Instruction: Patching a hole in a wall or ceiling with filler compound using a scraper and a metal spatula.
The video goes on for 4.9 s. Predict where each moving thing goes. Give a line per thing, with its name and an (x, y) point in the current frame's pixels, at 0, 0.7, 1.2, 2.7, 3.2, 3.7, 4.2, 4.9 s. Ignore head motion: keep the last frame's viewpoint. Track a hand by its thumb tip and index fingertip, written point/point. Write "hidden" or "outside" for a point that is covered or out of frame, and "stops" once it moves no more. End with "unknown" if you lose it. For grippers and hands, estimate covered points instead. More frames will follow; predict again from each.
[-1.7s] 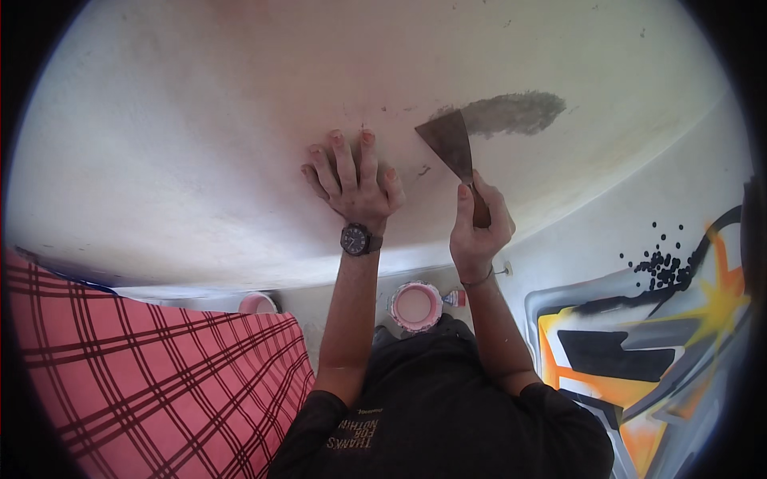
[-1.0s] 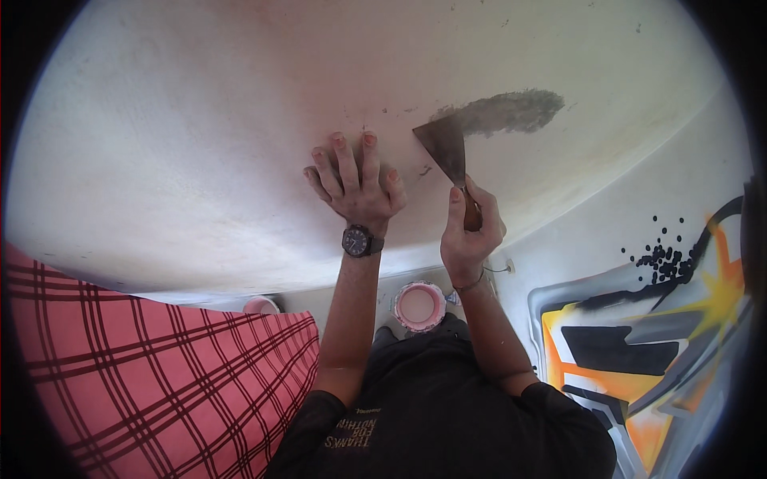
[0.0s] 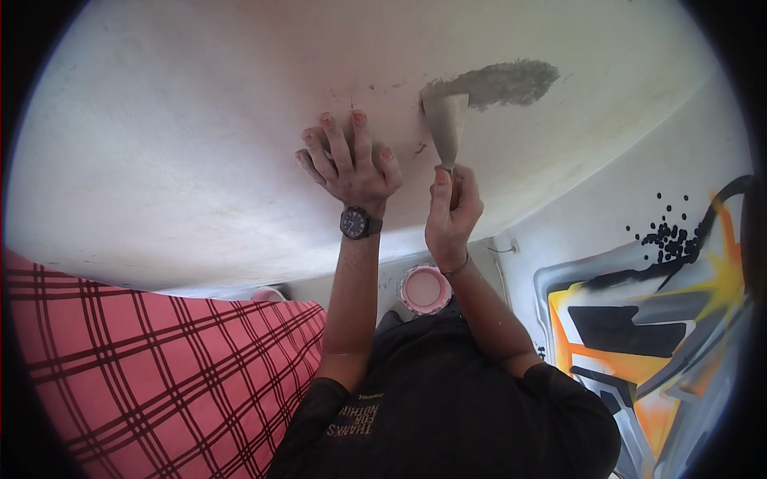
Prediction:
metal scraper with wooden handle: (447, 144) (449, 145) (452, 151) (487, 147) (494, 134) (495, 118) (503, 111) (489, 137)
left hand: (382, 148)/(355, 111) (381, 151)/(354, 114) (378, 149)/(348, 113) (380, 149)/(345, 114) (366, 148)/(326, 116) unknown
right hand: (441, 171)/(443, 173) (450, 183)/(438, 178) (458, 186)/(448, 178) (493, 183)/(477, 180) (498, 177)/(483, 174) (499, 169)/(483, 167) (505, 164)/(488, 161) (494, 176)/(481, 173)

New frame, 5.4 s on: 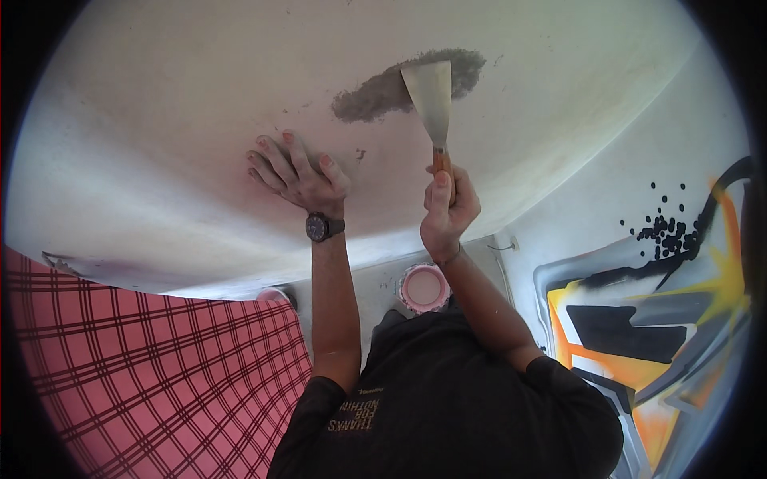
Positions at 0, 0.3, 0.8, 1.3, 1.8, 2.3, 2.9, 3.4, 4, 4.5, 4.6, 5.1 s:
metal scraper with wooden handle: (436, 126) (441, 125) (448, 117) (444, 121) (419, 134) (404, 123) (402, 140) (390, 140) (383, 153) (378, 149) (382, 153) (382, 157)
right hand: (442, 177)/(431, 175) (444, 175)/(432, 174) (449, 171)/(437, 168) (449, 168)/(436, 166) (424, 176)/(418, 171) (412, 173)/(399, 180) (407, 182)/(398, 194) (392, 188)/(388, 198) (385, 192)/(383, 202) (383, 194)/(381, 202) (385, 195)/(382, 202) (386, 200)/(381, 208)

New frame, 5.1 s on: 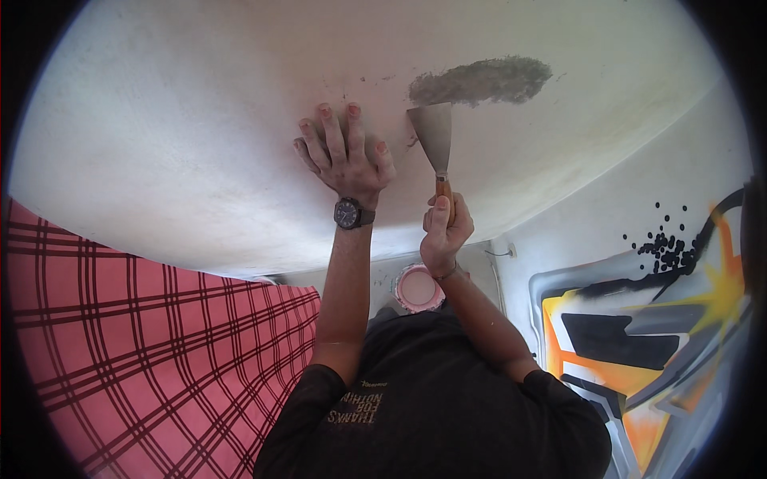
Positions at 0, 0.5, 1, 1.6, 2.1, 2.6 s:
metal scraper with wooden handle: (439, 156) (434, 146) (436, 141) (443, 141) (438, 153) (442, 124)
right hand: (440, 197)/(432, 205) (436, 189)/(425, 198) (437, 185)/(427, 194) (445, 186)/(435, 195) (441, 189)/(432, 199) (449, 171)/(434, 181)

